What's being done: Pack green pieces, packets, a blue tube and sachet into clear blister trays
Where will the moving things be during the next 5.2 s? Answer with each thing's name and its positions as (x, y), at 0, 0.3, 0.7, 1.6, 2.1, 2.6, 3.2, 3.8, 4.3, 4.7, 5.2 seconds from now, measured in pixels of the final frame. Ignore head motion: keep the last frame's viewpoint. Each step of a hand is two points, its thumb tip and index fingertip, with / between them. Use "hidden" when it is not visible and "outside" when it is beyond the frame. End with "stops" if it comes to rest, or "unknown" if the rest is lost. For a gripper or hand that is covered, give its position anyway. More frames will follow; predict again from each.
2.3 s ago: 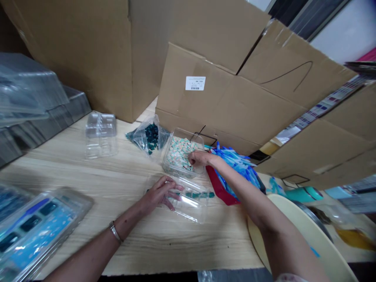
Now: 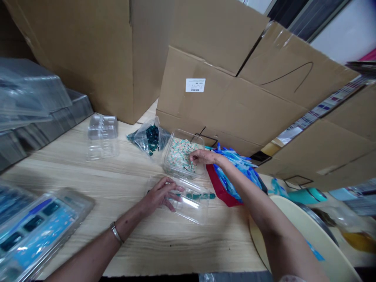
bunch of small white-green packets: (192, 161) (190, 164) (190, 162) (191, 159) (180, 187) (171, 200) (171, 199) (171, 203) (178, 199) (174, 198) (172, 198)
right hand: (195, 163)/(193, 164) (195, 168)/(191, 167) (195, 168)/(193, 166) (191, 162)/(190, 159) (181, 190)/(179, 185) (176, 199)/(173, 201) (175, 199)/(174, 199) (173, 199)/(170, 201) (193, 160)/(194, 160) stops

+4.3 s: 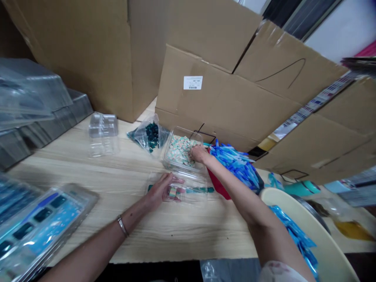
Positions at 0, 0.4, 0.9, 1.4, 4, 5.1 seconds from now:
bunch of small white-green packets: (178, 192) (174, 191) (172, 191) (173, 191) (175, 193) (170, 192)
right hand: (192, 156)/(193, 156) (193, 156)/(192, 158) (194, 157)/(193, 158) (194, 154)/(193, 153) (194, 197)/(187, 192) (217, 150)/(216, 144)

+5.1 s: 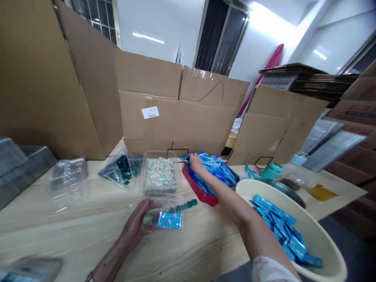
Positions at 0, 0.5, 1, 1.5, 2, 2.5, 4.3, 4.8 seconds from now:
clear blister tray: (163, 216) (163, 216) (165, 213) (166, 208) (109, 231) outside outside outside
bunch of small white-green packets: (148, 220) (147, 220) (149, 216) (148, 218) (71, 274) outside outside outside
blue sachet: (170, 221) (170, 222) (171, 216) (171, 215) (118, 244) outside outside outside
blue and teal tube: (184, 159) (178, 163) (184, 150) (165, 191) (110, 208) outside outside outside
row of green square pieces: (137, 226) (137, 226) (137, 226) (137, 226) (137, 226) (141, 220) outside outside
left hand: (149, 200)/(153, 203) (150, 200)/(154, 203) (149, 200)/(154, 202) (147, 200)/(154, 200) (66, 245)/(87, 232) outside outside (80, 229)/(87, 214)
right hand: (191, 161)/(190, 156) (182, 159)/(179, 159) (184, 148)/(186, 144) (169, 194)/(169, 188) (177, 219)/(172, 218) (156, 226)/(150, 226) outside/(1, 278) (134, 245)/(133, 253)

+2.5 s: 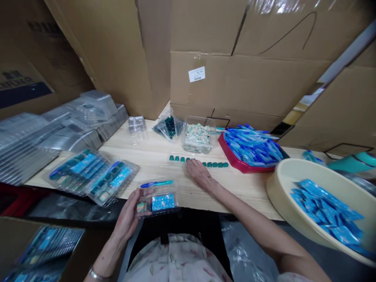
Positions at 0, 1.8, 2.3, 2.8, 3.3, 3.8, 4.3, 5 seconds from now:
clear blister tray: (157, 199) (112, 183) (110, 180) stops
clear blister tray: (137, 129) (137, 129) (137, 129) (151, 130) (169, 131) (202, 160) (198, 161) (202, 165)
bunch of small white-green packets: (142, 207) (101, 197) (98, 196) (98, 196) (98, 196) (98, 196) hidden hidden
blue sachet: (163, 202) (116, 179) (119, 177) stops
blue and teal tube: (157, 184) (105, 173) stops
row of green square pieces: (182, 159) (106, 175) stops
left hand: (143, 192)/(146, 189) (90, 189)/(94, 205) (150, 151)/(151, 146) unknown
right hand: (191, 168)/(187, 167) (116, 162)/(120, 162) (178, 170)/(177, 174) (210, 187)/(207, 190) (205, 159)/(206, 148) (219, 151)/(218, 148) (256, 156)/(251, 150) (214, 135)/(210, 137)

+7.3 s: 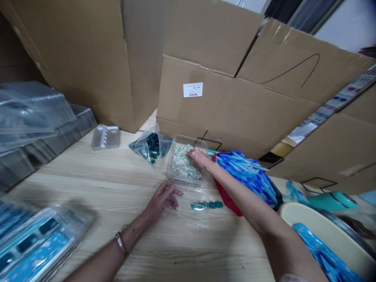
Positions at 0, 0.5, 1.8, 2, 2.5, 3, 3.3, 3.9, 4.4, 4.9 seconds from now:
clear blister tray: (187, 202) (186, 202) (187, 204) (187, 204) (188, 205) (188, 205) (187, 205) (189, 208) (186, 210) (187, 211)
bunch of small white-green packets: hidden hidden hidden hidden hidden (188, 156) (192, 156) (190, 196) (175, 213) (177, 218)
left hand: (175, 185)/(174, 189) (174, 186)/(173, 190) (174, 186)/(174, 190) (174, 185)/(174, 190) (174, 186)/(173, 190) (175, 186)/(174, 189) (175, 186)/(173, 189) (175, 188)/(177, 191) (176, 193)/(179, 195) (177, 195)/(179, 195)

